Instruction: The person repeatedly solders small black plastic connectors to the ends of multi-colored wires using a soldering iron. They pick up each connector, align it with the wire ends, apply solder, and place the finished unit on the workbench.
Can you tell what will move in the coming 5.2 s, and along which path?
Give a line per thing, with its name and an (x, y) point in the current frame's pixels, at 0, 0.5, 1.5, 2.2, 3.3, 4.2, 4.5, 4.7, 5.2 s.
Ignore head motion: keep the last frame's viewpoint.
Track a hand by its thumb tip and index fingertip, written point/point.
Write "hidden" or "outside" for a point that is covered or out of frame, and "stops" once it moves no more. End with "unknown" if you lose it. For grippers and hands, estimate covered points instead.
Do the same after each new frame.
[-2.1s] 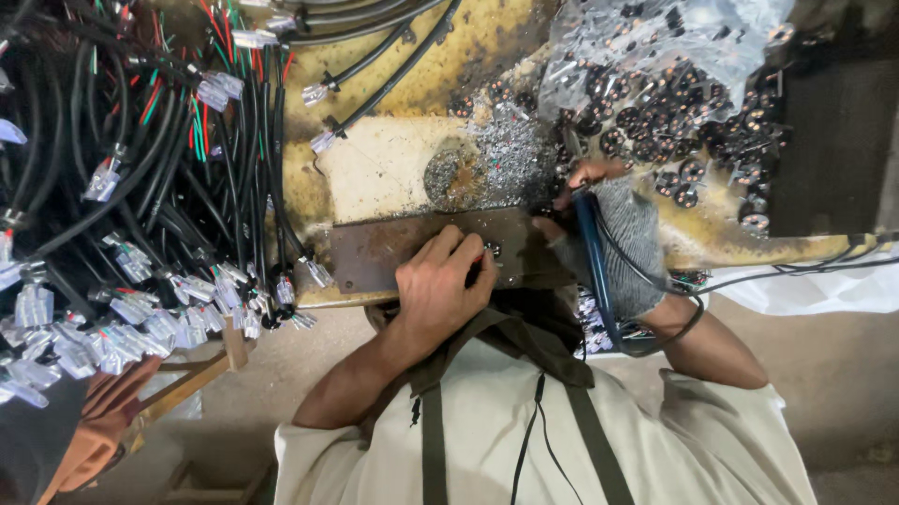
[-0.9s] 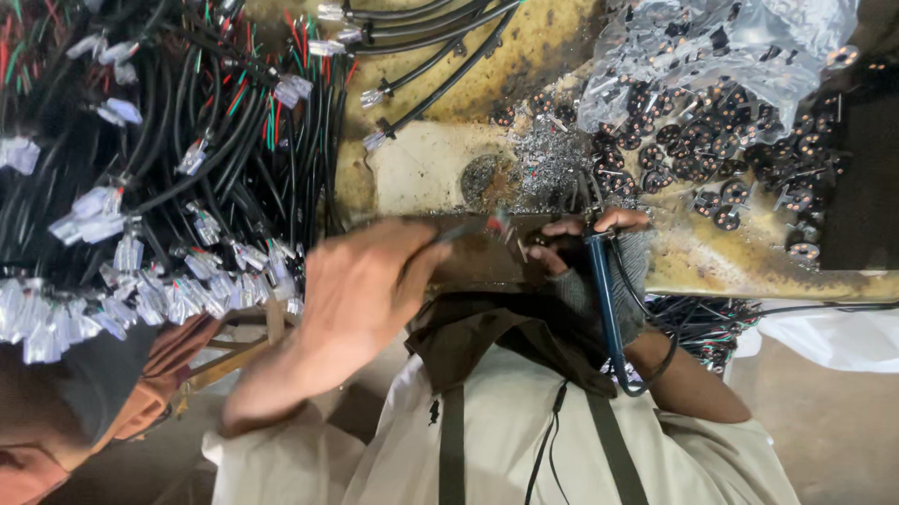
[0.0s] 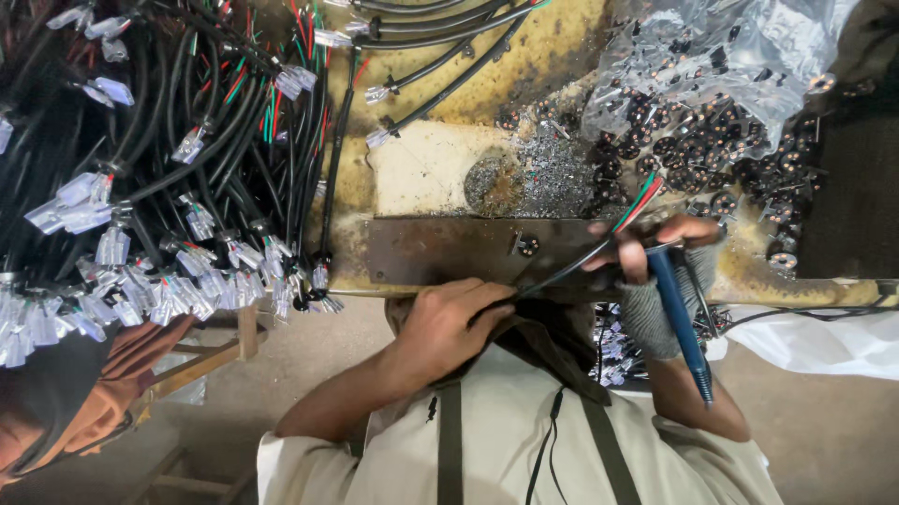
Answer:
blue soldering iron: (671, 297) (607, 288) (588, 296) (611, 286) (621, 333) (630, 337) (619, 349) (614, 351) (598, 358)
black cable with colored wires: (541, 285) (497, 270) (476, 256) (477, 266) (489, 270) (506, 272) stops
left hand: (497, 300)/(500, 281) (524, 266)/(521, 251) (504, 241)/(503, 232) (512, 256)/(508, 251) (514, 261)/(507, 254) (522, 260)/(510, 257) (523, 262)/(510, 258) (525, 264)/(512, 258) (526, 268)/(511, 262)
right hand: (626, 247)/(661, 239) (547, 261)/(592, 241) (536, 263)/(551, 266) (538, 264)/(550, 261) (577, 299)/(600, 288) (589, 295)/(606, 286) (581, 309)/(600, 303) (582, 313)/(598, 308) (580, 316)/(595, 313)

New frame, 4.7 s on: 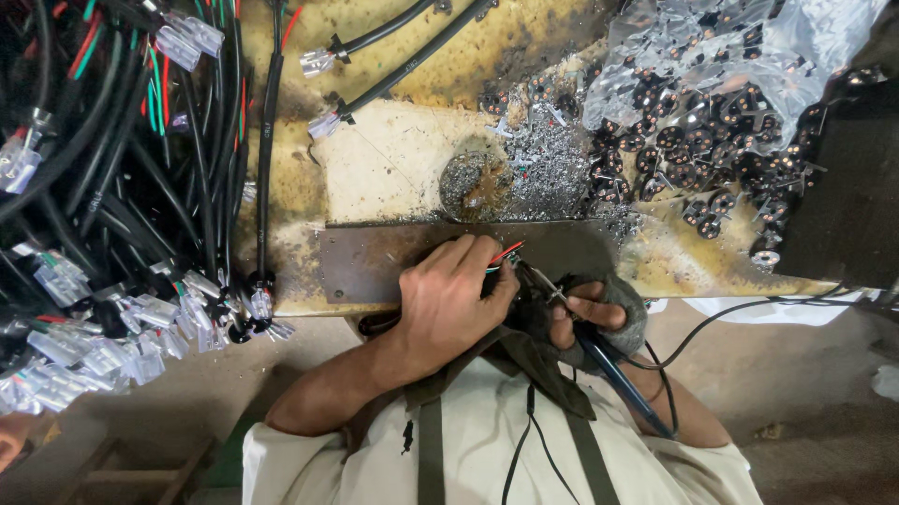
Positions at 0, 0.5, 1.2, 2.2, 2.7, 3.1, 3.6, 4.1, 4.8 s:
blue soldering iron: (596, 348) (578, 354) (599, 335) (562, 282) (563, 288) (524, 304) (536, 295) (535, 295) (580, 343)
black cable with colored wires: (490, 275) (489, 278) (481, 266) (465, 285) (424, 238) (459, 277) (434, 256) (447, 284) (467, 278)
small round black connector: (514, 258) (514, 258) (520, 264) (526, 274) (492, 264) (507, 272) (509, 260) (518, 264) (516, 265)
left hand: (506, 263)/(492, 258) (506, 267)/(491, 262) (499, 254)/(486, 250) (492, 267)/(490, 258) (452, 218)/(438, 224) (478, 258)/(468, 269) (459, 232)/(448, 240) (483, 260)/(480, 260) (491, 266)/(474, 270)
right hand: (560, 305)/(580, 303) (557, 307)/(575, 307) (551, 295)/(570, 269) (503, 255)/(550, 232) (511, 287)/(553, 252) (504, 254)/(501, 270) (491, 277)/(512, 266) (516, 250)/(507, 264) (536, 291)/(565, 278)

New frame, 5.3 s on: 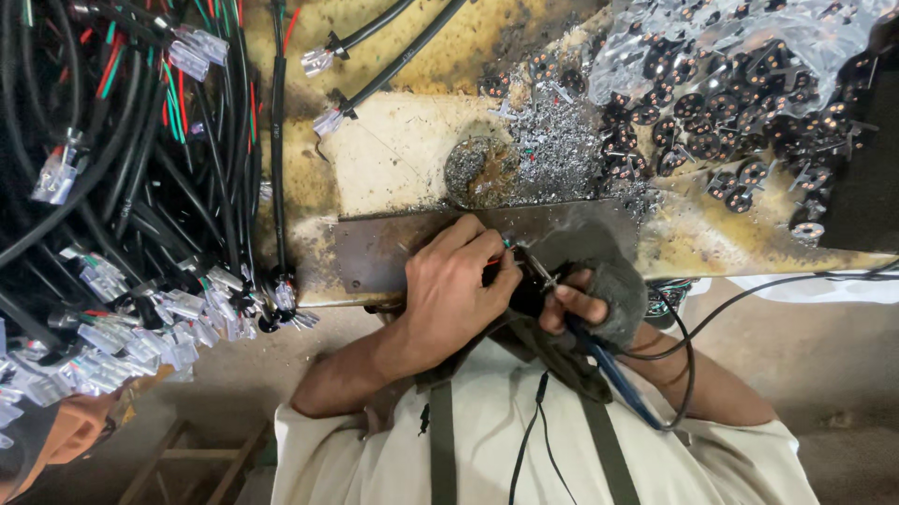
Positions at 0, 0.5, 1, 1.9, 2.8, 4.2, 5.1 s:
blue soldering iron: (590, 344) (621, 336) (616, 337) (676, 255) (590, 317) (576, 260) (582, 271)
black cable with colored wires: (278, 161) (278, 161) (278, 161) (278, 161) (278, 161) (278, 72) (150, 202)
black cable with colored wires: (490, 269) (492, 272) (491, 274) (492, 265) (494, 267) (379, 61) (379, 61)
small round black connector: (514, 248) (514, 252) (514, 252) (514, 241) (515, 242) outside outside
small round black connector: hidden hidden hidden hidden (614, 218) (552, 245) (533, 237)
left hand: (509, 256)/(494, 260) (510, 255)/(495, 260) (510, 256)/(495, 260) (510, 251)/(496, 256) (512, 253)/(498, 258) (309, 195)/(279, 152) (169, 283)/(148, 255)
right hand: (560, 294)/(560, 317) (571, 289)/(586, 278) (577, 290)/(591, 286) (631, 212)/(674, 195) (586, 277)/(575, 247) (515, 228)/(566, 203) (521, 249)/(535, 222)

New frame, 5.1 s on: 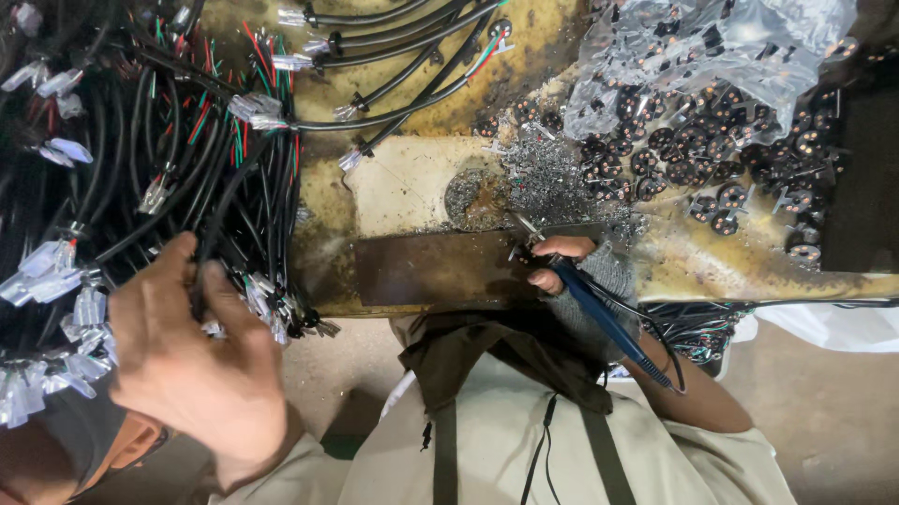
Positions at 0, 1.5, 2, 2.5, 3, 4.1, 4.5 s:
blue soldering iron: (587, 297) (620, 283) (605, 288) (602, 300) (601, 313) (622, 353) (626, 359)
black cable with colored wires: (218, 224) (496, 279) (483, 286) (458, 266) (483, 292) (497, 290) (501, 292)
left hand: (223, 282)/(211, 259) (519, 287)/(511, 268) (511, 278)/(506, 264) (471, 242)/(462, 237) (507, 279)/(502, 267) (515, 275)/(506, 267) (516, 278)/(508, 268)
right hand: (528, 276)/(540, 251) (555, 260)/(603, 238) (543, 260)/(553, 260) (546, 272)/(584, 250) (559, 292)/(597, 257) (580, 305)/(591, 296) (575, 316)/(577, 315)

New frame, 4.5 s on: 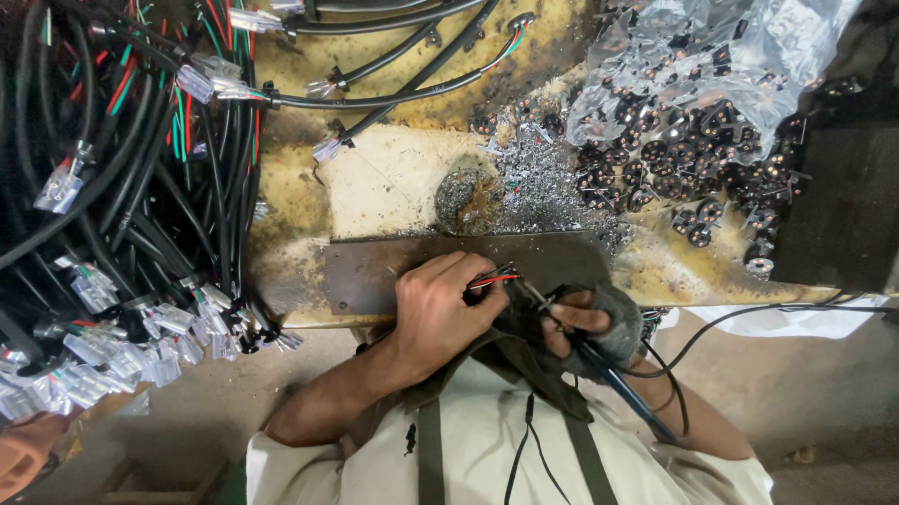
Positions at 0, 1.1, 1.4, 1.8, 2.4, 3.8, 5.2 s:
blue soldering iron: (597, 361) (597, 369) (591, 350) (583, 303) (581, 284) (583, 318) (536, 323)
black cable with colored wires: (471, 292) (473, 295) (473, 294) (476, 288) (479, 287) (428, 253) (458, 317)
small round black connector: (507, 271) (507, 271) (507, 271) (512, 264) (501, 274) (483, 252) (509, 278)
left hand: (495, 281)/(488, 271) (498, 284)/(491, 272) (496, 284)/(489, 273) (497, 281)/(487, 270) (502, 281)/(487, 270) (451, 229)/(444, 233) (483, 288)/(481, 280)
right hand: (546, 318)/(551, 318) (556, 318)/(558, 332) (559, 316)/(593, 302) (527, 268)/(561, 259) (516, 259)/(559, 239) (527, 284)/(566, 265) (514, 278)/(503, 283)

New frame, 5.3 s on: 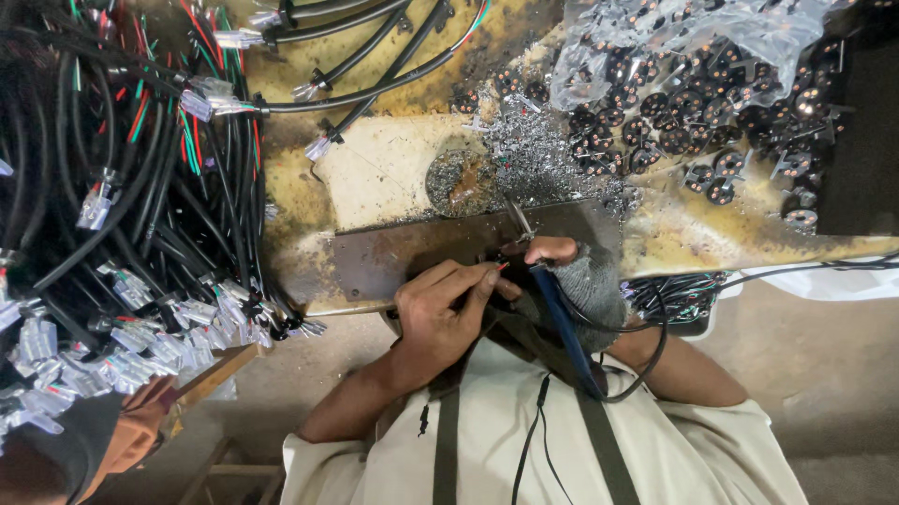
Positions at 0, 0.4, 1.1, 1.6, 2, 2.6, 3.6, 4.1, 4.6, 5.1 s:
blue soldering iron: (553, 302) (539, 310) (551, 319) (594, 339) (595, 376) (631, 352) (630, 360) (597, 332) (621, 290) (607, 309)
black cable with colored wires: (461, 297) (453, 302) (459, 296) (471, 293) (476, 294) (485, 294) (489, 293) (489, 294) (493, 280) (492, 283)
left hand: (493, 273)/(494, 267) (496, 299)/(504, 293) (486, 278)/(480, 277) (497, 273)/(481, 284) (498, 276)/(484, 283) (505, 279)/(491, 282) (506, 282)/(492, 282) (507, 279)/(490, 281) (508, 266)/(492, 270) (509, 267)/(494, 272)
right hand: (527, 266)/(525, 266) (505, 286)/(509, 279) (505, 286)/(513, 292) (536, 299)/(558, 278) (551, 323)/(556, 348) (575, 305)/(580, 292) (577, 304)/(582, 311) (555, 305)/(563, 279) (605, 252)/(593, 217) (579, 259)/(578, 215)

